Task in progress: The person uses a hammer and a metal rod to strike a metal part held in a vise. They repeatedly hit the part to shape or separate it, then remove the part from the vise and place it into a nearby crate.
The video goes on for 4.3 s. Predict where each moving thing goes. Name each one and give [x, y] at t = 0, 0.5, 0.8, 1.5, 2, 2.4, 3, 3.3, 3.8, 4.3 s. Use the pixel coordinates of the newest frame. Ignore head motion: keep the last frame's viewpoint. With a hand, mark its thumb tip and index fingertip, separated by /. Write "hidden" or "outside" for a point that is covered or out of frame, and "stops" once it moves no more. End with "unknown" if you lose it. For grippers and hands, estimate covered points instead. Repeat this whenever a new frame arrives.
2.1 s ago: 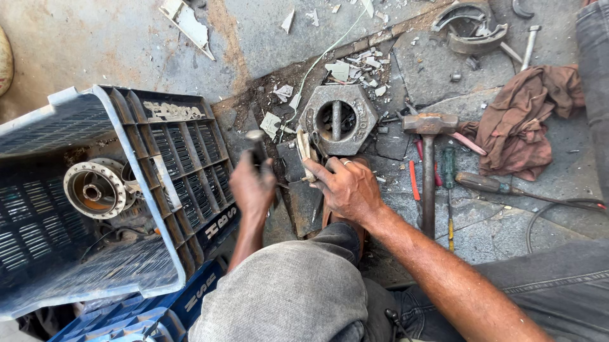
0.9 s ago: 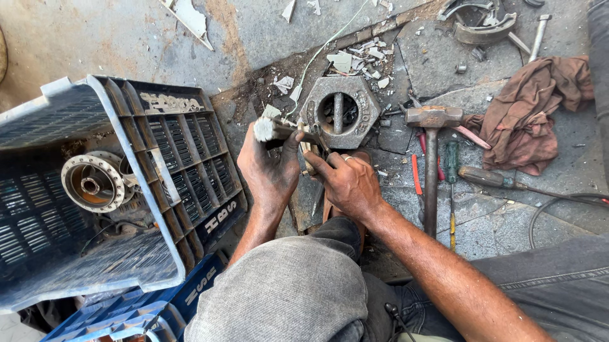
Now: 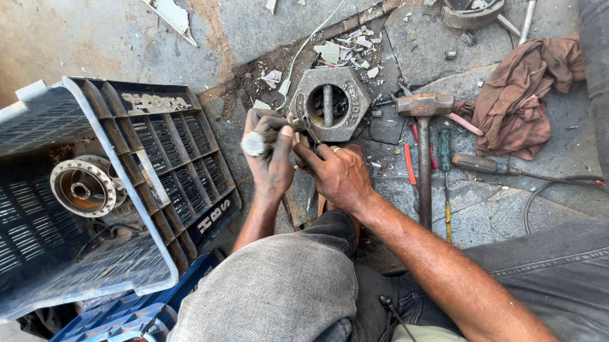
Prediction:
steel chisel with mushroomed head: [272, 134] [267, 145] [261, 142] [264, 139] [267, 125] hidden hidden hidden hidden [269, 146]
sledge hammer with metal handle: [424, 146] [424, 146] [424, 146] [428, 153] [396, 153] outside [215, 254] outside [167, 295] [256, 243]
grimy round metal part: [301, 148] [301, 150] [299, 153] [301, 161] stops
left hand: [290, 124]/[289, 130] [275, 124]/[288, 137] [271, 120]/[283, 136] [277, 121]/[284, 127] [280, 117]/[281, 109] [289, 118]/[292, 113] [295, 111]/[298, 107] [295, 111]/[298, 106] [297, 115]/[300, 110] [291, 122]/[294, 117]
right hand: [314, 165]/[295, 143] [316, 170]/[298, 144] [316, 171]/[300, 145] [416, 154]/[439, 143] [398, 157]/[411, 123] [234, 271]/[115, 257] [295, 215]/[195, 203] [224, 275]/[93, 260] [236, 233]/[165, 212] [292, 219]/[222, 167]

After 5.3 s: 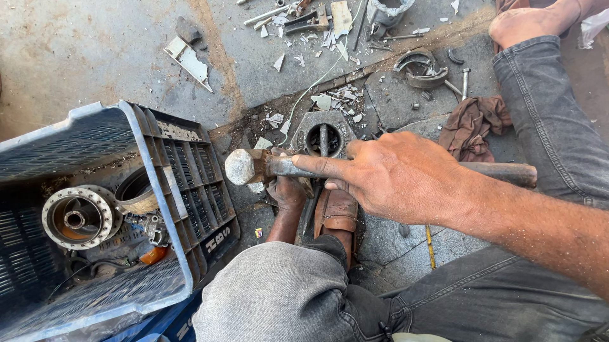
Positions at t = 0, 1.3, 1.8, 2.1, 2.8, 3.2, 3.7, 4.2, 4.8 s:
steel chisel with mushroomed head: [270, 182] hidden hidden hidden hidden hidden hidden [254, 172] [243, 177]
sledge hammer with metal handle: [335, 169] [271, 194] [315, 181] [235, 216] [294, 194] [301, 207] [311, 191] [408, 177] [397, 184]
left hand: [287, 159]/[288, 156] [299, 152]/[295, 145] [299, 147]/[296, 140] [301, 148]/[299, 142] [299, 154]/[298, 149] [306, 154]/[297, 150] [303, 166]/[306, 161] [257, 155]/[264, 168] [247, 160]/[256, 174]
right hand: [332, 193]/[289, 159] [292, 204]/[237, 200] [312, 221]/[269, 181] [278, 222]/[225, 203] [309, 205]/[254, 184] [308, 212]/[242, 197] [317, 207]/[284, 177] [394, 180]/[403, 187] [394, 196]/[414, 187]

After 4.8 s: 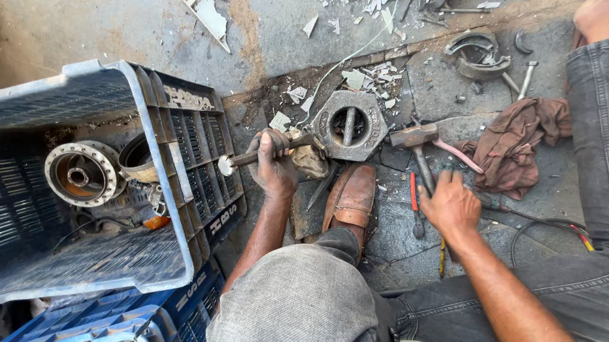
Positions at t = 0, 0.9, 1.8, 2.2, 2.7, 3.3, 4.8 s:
steel chisel with mushroomed head: [259, 155] [261, 178] [258, 177] [282, 166] [313, 138] [307, 130] [291, 136]
grimy round metal part: [309, 160] [301, 157] [315, 171] [329, 173] [346, 175] [344, 170] [332, 153]
left hand: [266, 136]/[274, 153] [263, 166]/[267, 184] [255, 167]/[265, 184] [291, 150]/[293, 170] [333, 122]/[340, 137] [322, 115]/[330, 128] [303, 116]/[309, 128]
right hand: [421, 189]/[445, 182] [306, 155]/[312, 131] [328, 165]/[329, 146] [343, 165]/[343, 146] [354, 163]/[351, 143] [338, 185]/[346, 181] [317, 165]/[338, 164]

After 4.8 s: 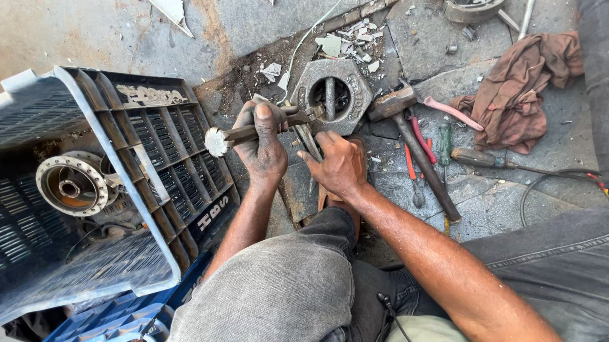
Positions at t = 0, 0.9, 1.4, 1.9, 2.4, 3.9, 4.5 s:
steel chisel with mushroomed head: [257, 131] [252, 138] [253, 140] [240, 115] [274, 141] [269, 140] [269, 147]
left hand: [264, 109]/[277, 120] [255, 116]/[268, 131] [253, 120]/[267, 131] [239, 93]/[255, 104] [291, 119]/[302, 130] [279, 117]/[289, 131] [281, 125]/[292, 138]
right hand: [299, 155]/[321, 151] [298, 156]/[317, 147] [295, 157]/[310, 145] [297, 153]/[315, 143] [314, 168]/[328, 156] [322, 142]/[315, 120] [326, 140]/[316, 120]

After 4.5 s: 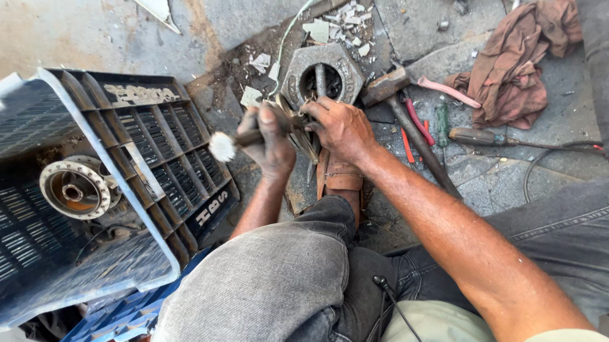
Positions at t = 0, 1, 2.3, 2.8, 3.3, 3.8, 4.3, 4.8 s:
steel chisel with mushroomed head: [255, 136] [250, 112] hidden [246, 69] [253, 68] [246, 74] [251, 79] [272, 87]
sledge hammer with metal handle: [411, 128] [410, 125] [300, 198] [255, 172] [170, 152] [189, 149] [176, 172] [254, 152]
left hand: [265, 111]/[278, 126] [253, 89]/[270, 100] [299, 84]/[251, 67] [265, 50]/[271, 52] [278, 52]/[275, 78] [274, 57]/[278, 67] [273, 70]/[262, 58] [289, 78]/[286, 71]
right hand: [317, 127]/[305, 107] [401, 132]/[418, 109] [335, 209]/[277, 156] [305, 191]/[231, 109] [253, 163]/[117, 102] [270, 161]/[152, 94] [254, 174]/[129, 93] [314, 158]/[224, 98]

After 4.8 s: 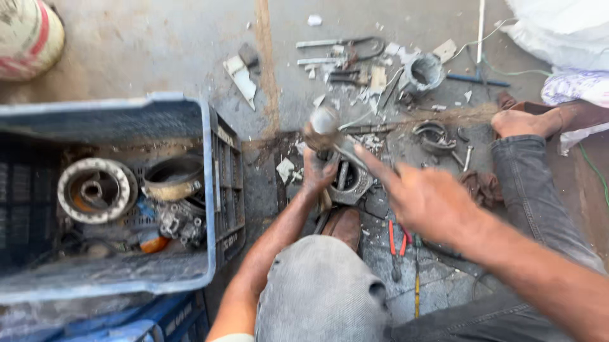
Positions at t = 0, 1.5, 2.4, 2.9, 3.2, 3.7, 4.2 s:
steel chisel with mushroomed head: [323, 154] [326, 149] [317, 155] [318, 155] [315, 153] [309, 150] [304, 147]
sledge hammer with metal handle: [371, 169] [504, 97] [445, 154] [426, 155] [379, 184] [382, 181] [430, 210]
left hand: [337, 151]/[336, 147] [342, 143]/[335, 153] [341, 144]/[338, 147] [337, 147]/[337, 147] [342, 152]/[341, 143] [342, 157]/[340, 151] [327, 145]/[316, 151]
right hand: [389, 188]/[358, 139] [474, 139]/[470, 140] [447, 175]/[443, 167] [421, 180]/[437, 178] [380, 194]/[398, 188] [385, 196]/[399, 192] [433, 215]/[427, 233]

